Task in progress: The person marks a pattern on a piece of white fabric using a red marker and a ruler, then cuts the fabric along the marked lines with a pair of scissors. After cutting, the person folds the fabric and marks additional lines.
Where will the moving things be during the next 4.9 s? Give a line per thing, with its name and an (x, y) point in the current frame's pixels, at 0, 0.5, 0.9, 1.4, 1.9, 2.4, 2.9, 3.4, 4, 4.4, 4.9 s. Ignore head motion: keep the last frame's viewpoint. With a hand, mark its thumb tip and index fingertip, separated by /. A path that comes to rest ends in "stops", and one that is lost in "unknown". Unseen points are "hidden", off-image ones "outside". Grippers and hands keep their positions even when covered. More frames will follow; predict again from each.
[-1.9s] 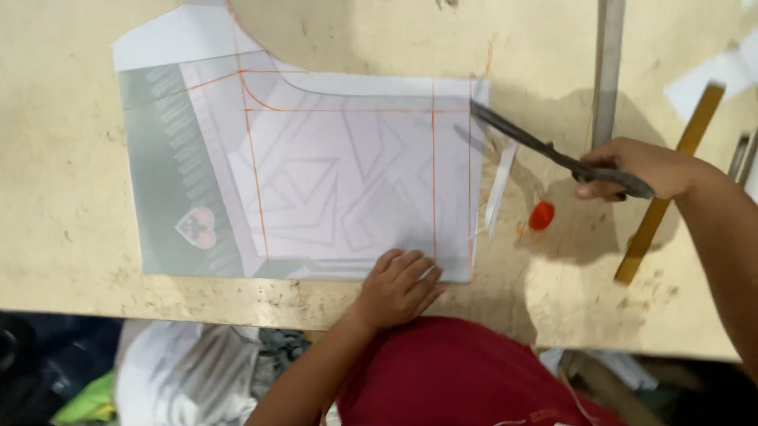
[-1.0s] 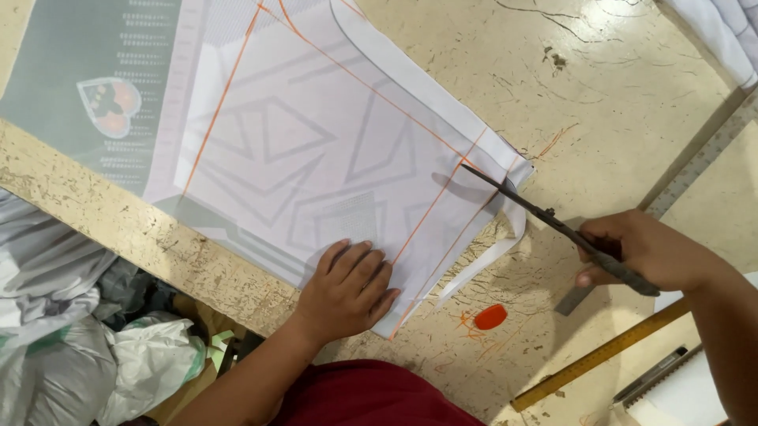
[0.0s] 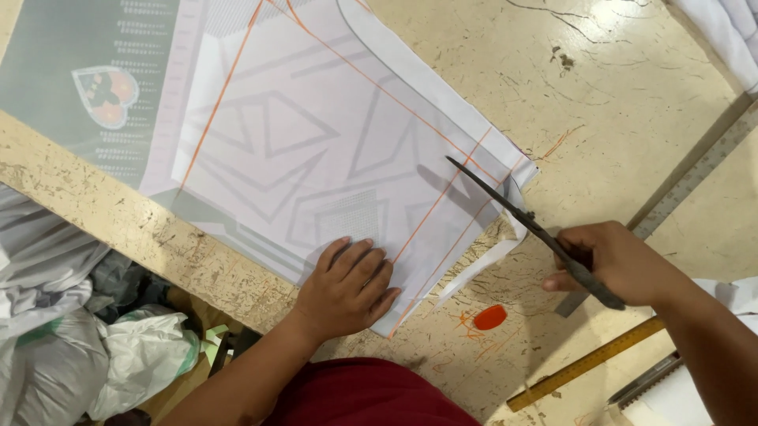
black tailor scissors: (540, 232) (499, 199) (487, 189) (446, 160) (397, 124) (309, 91) (310, 100) (260, 66) (214, 10) (215, 11) (336, 21)
left hand: (399, 288)/(388, 268) (399, 287)/(387, 266) (398, 287)/(387, 264) (396, 286)/(386, 264) (392, 286)/(382, 265) (377, 308)/(369, 273) (162, 89)/(137, 39) (76, 16)/outside (86, 21)/outside (92, 19)/outside outside
right hand: (541, 287)/(576, 273) (505, 259)/(539, 250) (490, 251)/(534, 239) (463, 227)/(502, 217) (429, 193)/(456, 187) (363, 162)/(411, 158) (336, 183)/(372, 197) (262, 145)/(310, 179) (218, 119)/(240, 129) (194, 92)/(223, 135) (375, 129)/(401, 121)

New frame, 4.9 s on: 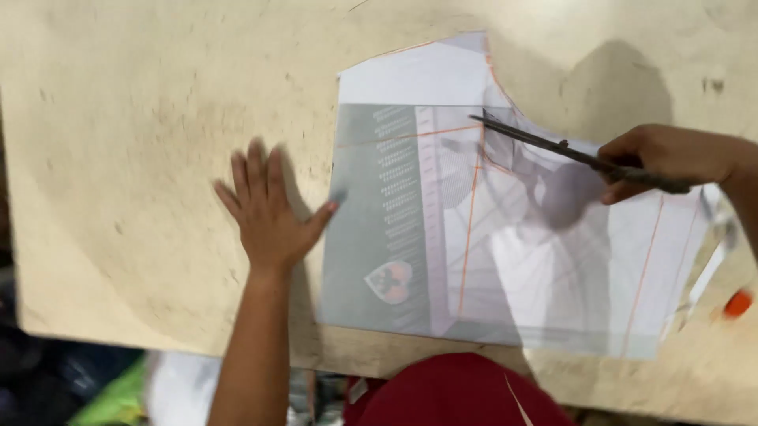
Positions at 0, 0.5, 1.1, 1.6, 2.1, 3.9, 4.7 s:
black tailor scissors: (580, 156) (558, 105) (527, 116) (485, 124) (438, 129) (604, 9) (604, 9)
left hand: (335, 202)/(276, 151) (338, 192)/(279, 141) (336, 193)/(278, 141) (339, 191)/(276, 140) (340, 191)/(276, 140) (357, 150)/(333, 108) (334, 284)/(296, 272)
right hand: (599, 202)/(620, 186) (603, 139)/(609, 111) (564, 152)/(581, 120) (522, 157)/(537, 129) (482, 161)/(503, 134) outside (637, 330)/(635, 349)

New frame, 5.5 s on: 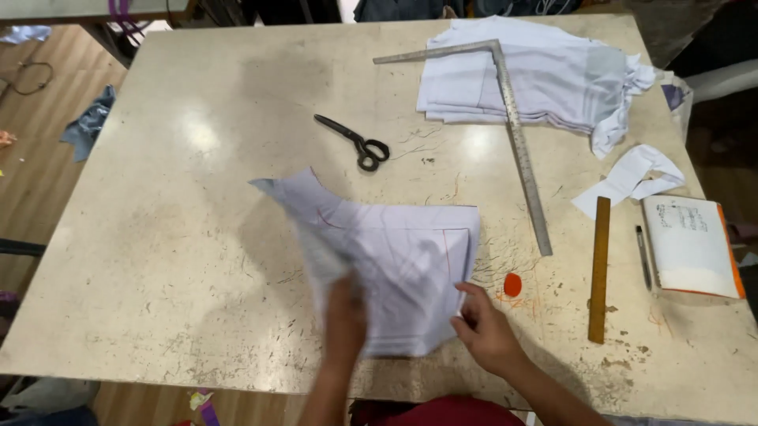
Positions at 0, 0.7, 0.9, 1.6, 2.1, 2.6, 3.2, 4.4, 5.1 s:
white and grey printed fabric piece: (391, 266) (437, 251) (434, 251) (396, 194) (356, 89) (373, 219) (375, 261) (373, 255) (376, 263)
left hand: (359, 293)/(356, 270) (401, 339)/(399, 328) (419, 318)/(422, 308) (222, 170)/(209, 139) (125, 64)/(130, 50) (255, 280)/(254, 274) (289, 320)/(276, 300) (307, 208)/(304, 209) (420, 332)/(419, 299)
right hand: (454, 319)/(455, 287) (451, 302)/(443, 297) (440, 313)/(431, 309) (550, 176)/(564, 162) (568, 96)/(589, 80) (495, 283)/(500, 279) (568, 307)/(579, 307) (488, 227)/(492, 224) (620, 318)/(630, 320)

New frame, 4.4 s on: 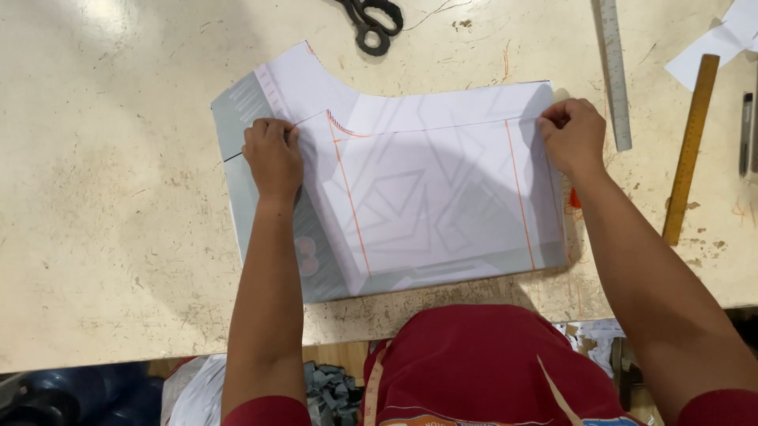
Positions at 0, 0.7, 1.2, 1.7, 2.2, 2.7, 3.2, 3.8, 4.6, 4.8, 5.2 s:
white and grey printed fabric piece: (397, 183) (380, 188) stops
wooden ruler: (690, 149) (687, 155) (471, 257) (441, 269) (462, 265) (471, 261) (454, 216) (459, 261) (483, 269) stops
red marking chalk: (574, 199) (574, 199) (574, 199) (574, 199) (607, 201) (600, 279) (536, 302) (596, 275) (553, 301) (527, 300) (495, 282)
left hand: (294, 130)/(291, 132) (473, 277)/(468, 239) (519, 306)/(533, 270) (449, 269)/(449, 262) (459, 272)/(467, 264) (473, 258)/(475, 251) (456, 227)/(449, 228) (455, 262)/(453, 252) (481, 273)/(475, 265) (481, 274)/(474, 267) (479, 272)/(471, 269)
right hand: (540, 122)/(547, 118) (688, 215)/(699, 216) (541, 296)/(545, 283) (583, 265)/(598, 233) (595, 202)/(607, 197) (588, 280)/(599, 267) (513, 296)/(512, 294) (571, 265)/(577, 271) (553, 308)/(553, 284) (528, 307)/(528, 286) (490, 287)/(498, 272)

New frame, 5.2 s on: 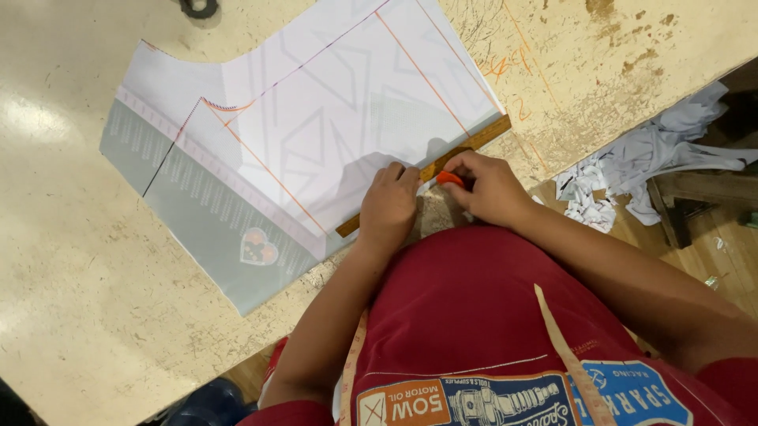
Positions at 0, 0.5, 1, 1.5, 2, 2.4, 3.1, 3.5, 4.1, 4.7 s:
wooden ruler: (425, 174) (424, 174) (381, 189) (355, 220) (355, 220) (354, 221) (358, 222) (356, 221) (346, 219) (476, 27)
red marking chalk: (449, 180) (449, 178) (503, 169) (474, 197) (449, 211) (423, 229) (372, 233) (366, 235) (436, 207) (514, 97)
left hand: (419, 177)/(415, 179) (421, 178)/(417, 180) (377, 195)/(374, 189) (352, 224)/(353, 218) (354, 223)/(354, 222) (352, 224)/(355, 222) (351, 230)/(357, 224) (351, 229)/(357, 224) (339, 225)/(340, 233) (316, 154)/(305, 142)
right hand: (444, 187)/(446, 168) (445, 181)/(448, 169) (501, 171)/(504, 154) (475, 199)/(474, 184) (457, 214)/(454, 196) (432, 236)/(430, 215) (383, 237)/(380, 219) (377, 240)/(374, 222) (447, 206)/(440, 192) (492, 98)/(493, 97)

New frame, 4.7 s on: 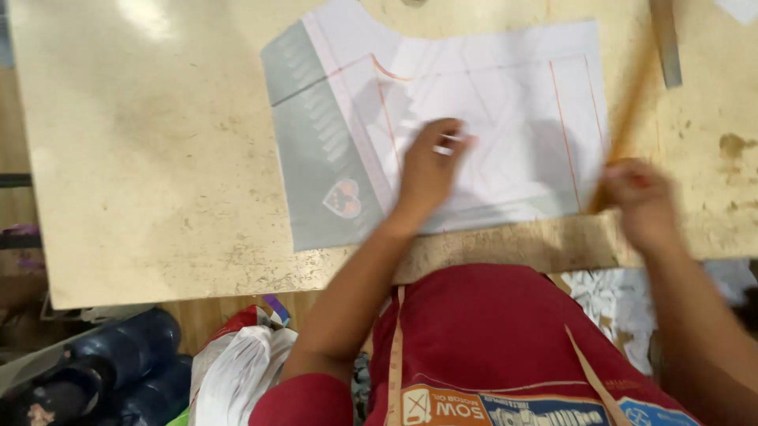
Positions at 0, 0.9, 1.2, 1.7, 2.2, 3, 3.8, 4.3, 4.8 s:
white and grey printed fabric piece: (432, 133) (439, 139) (442, 139) (274, 149) (28, 96) (347, 104) (327, 133) (316, 112) (280, 110)
wooden ruler: (628, 112) (742, 84) stops
red marking chalk: (637, 181) (737, 153) (737, 153) (737, 153) (737, 153) (737, 153) hidden hidden hidden
left hand: (468, 139)/(461, 126) (290, 108)/(287, 105) (286, 111)/(285, 105) outside outside unknown
right hand: (609, 175)/(611, 174) (572, 70)/(575, 58) (581, 70)/(585, 63) (471, 255)/(470, 254) (410, 179)/(416, 172) (539, 157)/(542, 158) (541, 167)/(542, 168) (511, 119)/(528, 123) outside

